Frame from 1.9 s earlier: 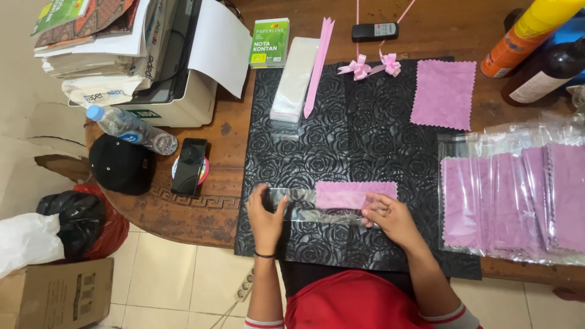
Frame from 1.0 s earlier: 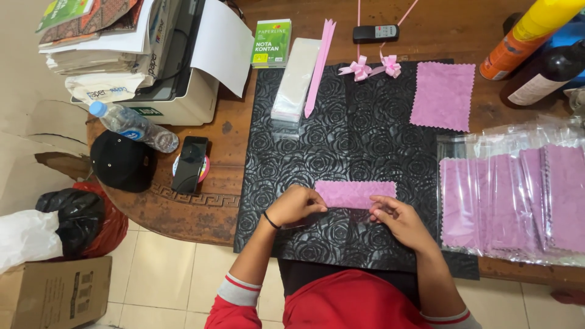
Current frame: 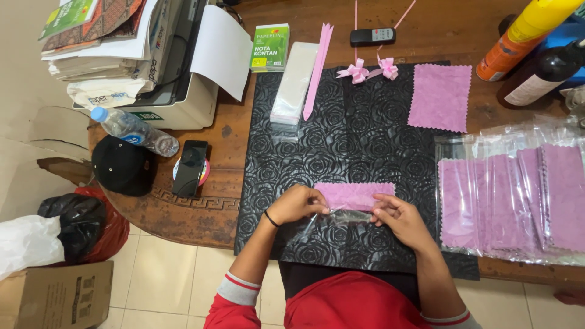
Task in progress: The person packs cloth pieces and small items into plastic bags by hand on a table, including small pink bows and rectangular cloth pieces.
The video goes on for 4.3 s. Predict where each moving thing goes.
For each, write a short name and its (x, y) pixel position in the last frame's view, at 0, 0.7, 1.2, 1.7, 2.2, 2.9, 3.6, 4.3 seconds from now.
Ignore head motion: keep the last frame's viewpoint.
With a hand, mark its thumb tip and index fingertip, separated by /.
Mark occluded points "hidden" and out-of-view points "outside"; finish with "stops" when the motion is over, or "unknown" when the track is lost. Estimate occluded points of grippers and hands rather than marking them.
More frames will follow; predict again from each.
clear narrow plastic bag: (335, 218) (336, 214) (337, 214) (337, 209) (336, 207) (329, 207) (326, 210) (316, 212)
left hand: (328, 213)/(327, 206) (324, 214)/(323, 207) (321, 215)/(319, 207) (313, 213)/(312, 207) (309, 209)/(309, 204) (296, 204)/(296, 188) (323, 209)/(308, 177) (352, 229)/(356, 196)
right hand: (376, 212)/(374, 195) (379, 210)/(378, 193) (382, 209)/(382, 191) (387, 206)/(387, 190) (389, 206)/(390, 188) (378, 213)/(379, 194) (369, 216)/(370, 197) (366, 215)/(364, 197)

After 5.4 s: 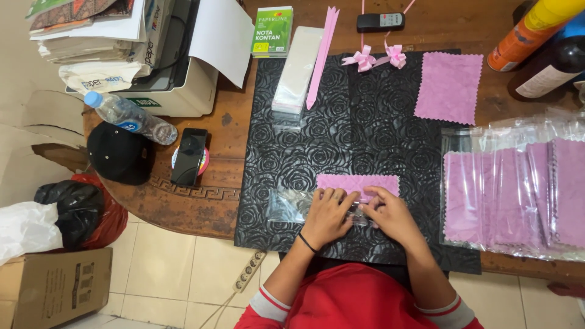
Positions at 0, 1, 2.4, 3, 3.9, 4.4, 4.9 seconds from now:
pink cloth with zigzag edges: (358, 186) (356, 190) (385, 195) (383, 197) stops
clear narrow plastic bag: (316, 207) (273, 198) (296, 197) stops
left hand: (351, 218)/(358, 193) (304, 202)/(306, 176) (329, 208)/(337, 182) (334, 210)/(338, 184) (341, 214)/(339, 186) stops
right hand: (361, 209)/(363, 189) (340, 191)/(339, 183) (367, 206)/(357, 197) (357, 205)/(351, 200) (355, 211)/(345, 206) (351, 215)/(340, 207) (350, 209)/(347, 205)

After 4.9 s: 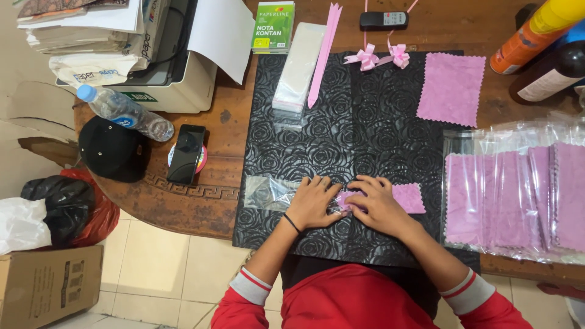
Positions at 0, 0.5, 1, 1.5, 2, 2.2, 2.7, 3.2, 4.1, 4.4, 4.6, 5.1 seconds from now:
pink cloth with zigzag edges: (381, 199) (381, 200) (379, 200) (378, 200) (379, 200) (380, 200) (380, 201) (369, 201) (359, 206) (356, 206) (349, 206) (342, 205)
clear narrow plastic bag: (295, 196) (295, 195) (294, 198) (293, 199) (294, 200) (295, 201) (297, 201) (297, 203) (296, 207) stops
left hand: (344, 216)/(340, 187) (344, 216)/(341, 187) (347, 215)/(341, 186) (347, 215)/(342, 186) (336, 203)/(337, 199) (339, 205)/(340, 203) (339, 206)/(341, 207) (346, 224)/(344, 187) (340, 220)/(338, 188) (339, 224)/(332, 190) stops
right hand: (351, 208)/(348, 205) (353, 215)/(341, 209) (352, 207)/(351, 204) (351, 209)/(346, 205) (354, 210)/(345, 204) (354, 212)/(351, 206) (350, 207)/(351, 203) (362, 223)/(355, 205) (358, 240)/(346, 207) (361, 237)/(350, 207) (354, 237)/(342, 208) (354, 237)/(344, 208)

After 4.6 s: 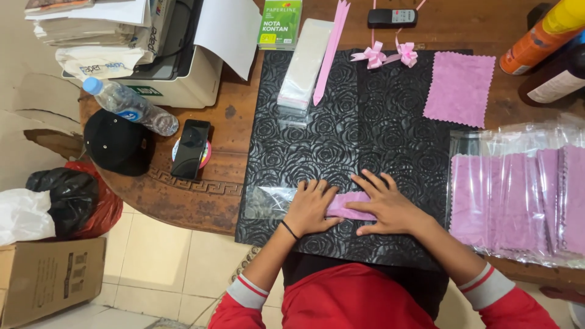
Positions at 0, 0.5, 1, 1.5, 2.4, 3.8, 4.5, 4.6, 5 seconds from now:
pink cloth with zigzag edges: (352, 205) (346, 203) (341, 203) (323, 203) (385, 167) (405, 166) (377, 162) (367, 159) (370, 166)
clear narrow plastic bag: (296, 204) (296, 204) (294, 204) (294, 205) (383, 168) (404, 166) (369, 144) (359, 144) (362, 154)
left hand: (341, 222)/(336, 189) (340, 221)/(334, 187) (341, 223)/(334, 187) (341, 221)/(333, 187) (393, 188)/(377, 156) (418, 167)/(405, 149) (387, 164)/(378, 156) (384, 157)/(373, 143) (387, 197)/(374, 173)
right hand: (356, 236)/(345, 206) (357, 236)/(347, 207) (354, 234)/(345, 202) (347, 237)/(335, 207) (400, 162)/(387, 128) (430, 150)/(419, 131) (416, 187)/(437, 133) (396, 200)/(403, 159) (392, 194)/(399, 169)

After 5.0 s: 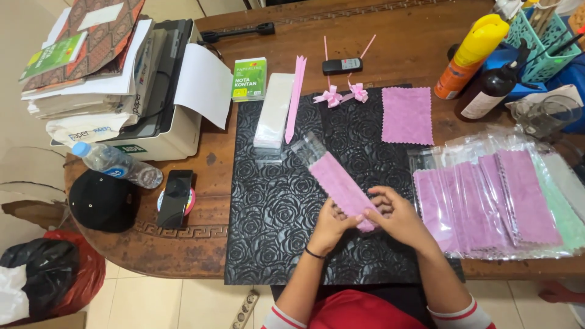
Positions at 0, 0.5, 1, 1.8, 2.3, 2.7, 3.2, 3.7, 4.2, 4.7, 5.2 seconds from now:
pink cloth with zigzag edges: (344, 191) (347, 203) (340, 230) (354, 242) (362, 277) (431, 221) (513, 190) (515, 190) (522, 192) stops
clear narrow plastic bag: (335, 181) (342, 189) (332, 217) (339, 232) (352, 267) (425, 207) (509, 176) (512, 178) (517, 180) stops
pink cloth with white backing: (407, 115) (407, 115) (407, 115) (407, 115) (407, 115) (407, 115) (407, 115) (407, 115) (407, 115) (408, 113) (388, 144)
left hand: (364, 216)/(350, 197) (360, 240)/(345, 206) (328, 210)/(327, 205) (320, 207)/(313, 196) (341, 249)/(350, 211) (331, 209)/(328, 201) (327, 218)/(323, 209) (333, 221)/(332, 215) (322, 232)/(310, 215) (322, 233)/(311, 216) (333, 226)/(316, 205)
right hand: (367, 213)/(369, 190) (361, 224)/(361, 202) (347, 245)/(345, 218) (379, 263)/(377, 248) (381, 280)/(362, 273) (446, 235)/(440, 223) (527, 198)/(542, 185) (529, 201)/(544, 186) (396, 149)/(394, 140) (384, 138)/(388, 138) (392, 129)/(393, 136)

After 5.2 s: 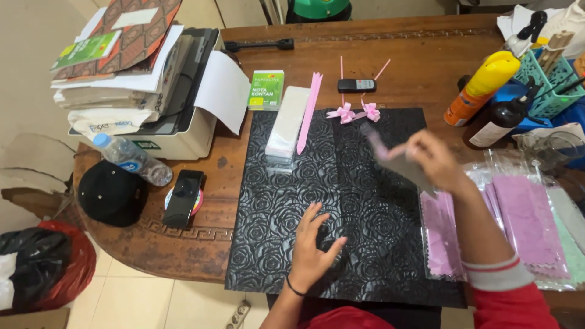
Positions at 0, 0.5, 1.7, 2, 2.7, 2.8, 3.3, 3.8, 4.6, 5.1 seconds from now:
pink cloth with white backing: (402, 163) (365, 267) (344, 231) (343, 227) (345, 225) (345, 224) (346, 221) stops
left hand: (343, 238)/(328, 216) (332, 269)/(331, 266) (319, 251)/(318, 248) (323, 245)/(315, 242) (315, 236)/(317, 232) (316, 229)/(315, 226) (316, 213)/(310, 221) (316, 211)/(309, 216) (364, 240)/(354, 216) (331, 224)/(320, 209)
right hand: (408, 149)/(408, 155) (399, 257)/(397, 261) (365, 266)/(361, 251) (368, 253)/(363, 249) (375, 238)/(372, 228) (375, 232)/(373, 222) (375, 220)/(377, 210) (374, 218)/(378, 207) (356, 236)/(355, 222) (360, 241)/(360, 222)

